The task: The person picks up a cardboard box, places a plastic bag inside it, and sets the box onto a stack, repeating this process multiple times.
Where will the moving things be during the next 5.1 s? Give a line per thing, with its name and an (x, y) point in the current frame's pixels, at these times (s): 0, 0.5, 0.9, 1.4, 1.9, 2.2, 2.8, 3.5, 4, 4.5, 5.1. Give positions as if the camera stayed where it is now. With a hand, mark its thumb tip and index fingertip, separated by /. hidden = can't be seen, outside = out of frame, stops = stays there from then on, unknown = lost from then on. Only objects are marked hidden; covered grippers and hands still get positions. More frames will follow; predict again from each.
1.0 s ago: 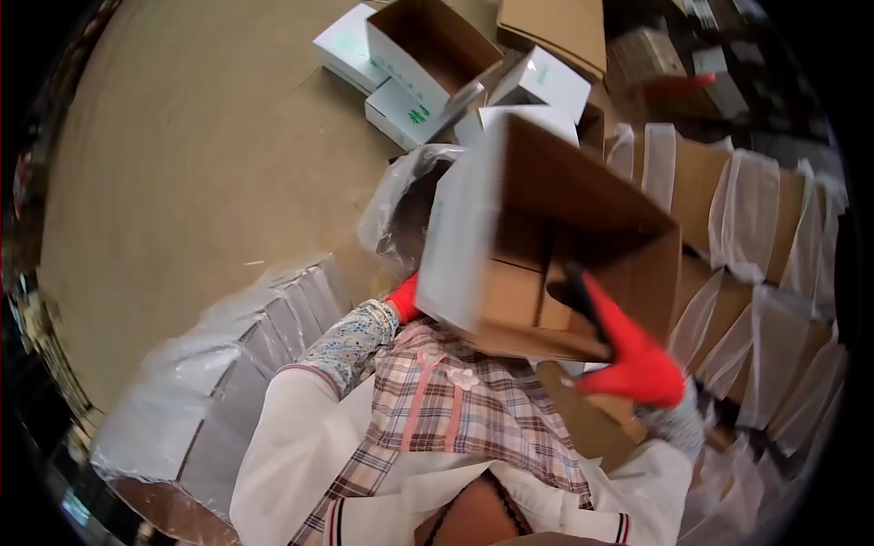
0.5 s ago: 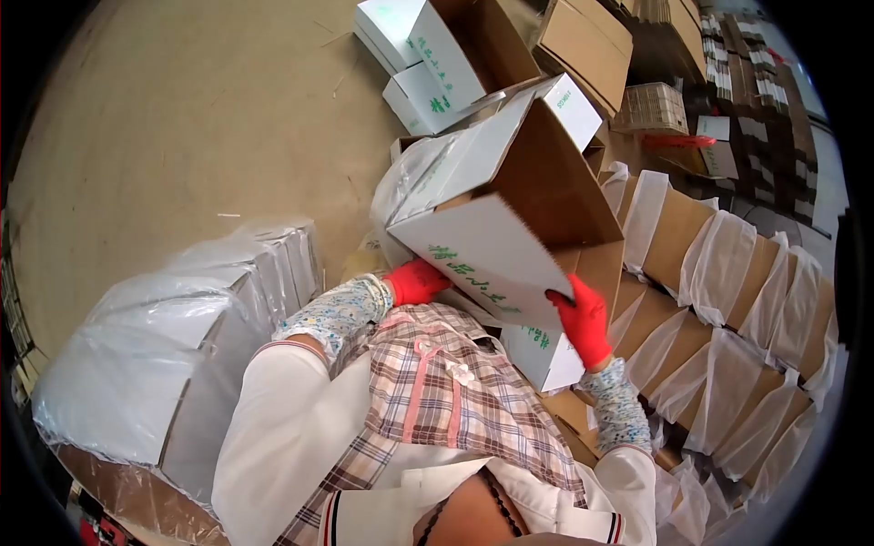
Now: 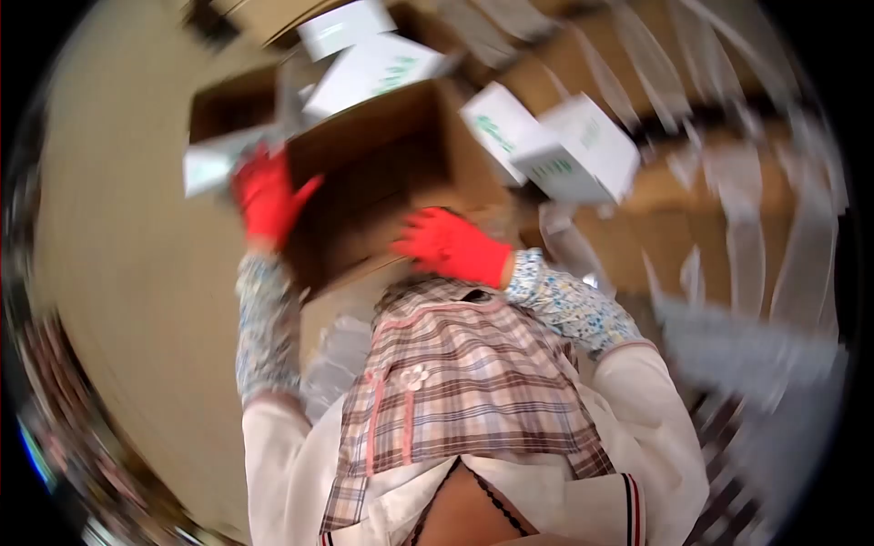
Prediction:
large white cardboard box: (389, 191) (331, 185) (350, 187) (345, 195) stops
clear plastic bag: hidden (567, 312) (569, 311) (636, 306) (596, 261) (574, 258) (494, 232) (316, 179) (371, 224) (349, 156) (371, 172)
left hand: (312, 174)/(283, 146) (495, 255)/(513, 220) (555, 262)/(584, 233) (610, 283)/(607, 273) (545, 264)/(541, 236) (457, 259)/(460, 230) (140, 268)/(127, 226) (159, 384)/(137, 377) (308, 261)/(298, 238) (202, 196)/(206, 205) (272, 304)/(287, 279)
right hand: (414, 260)/(400, 246) (543, 310)/(546, 316) (567, 324)/(566, 322) (609, 325)/(611, 312) (649, 253)/(643, 244) (649, 201)/(652, 176) (654, 131)/(651, 82) (602, 119)/(586, 87) (389, 213)/(381, 211) (497, 72)/(498, 67) (516, 191)/(502, 193)

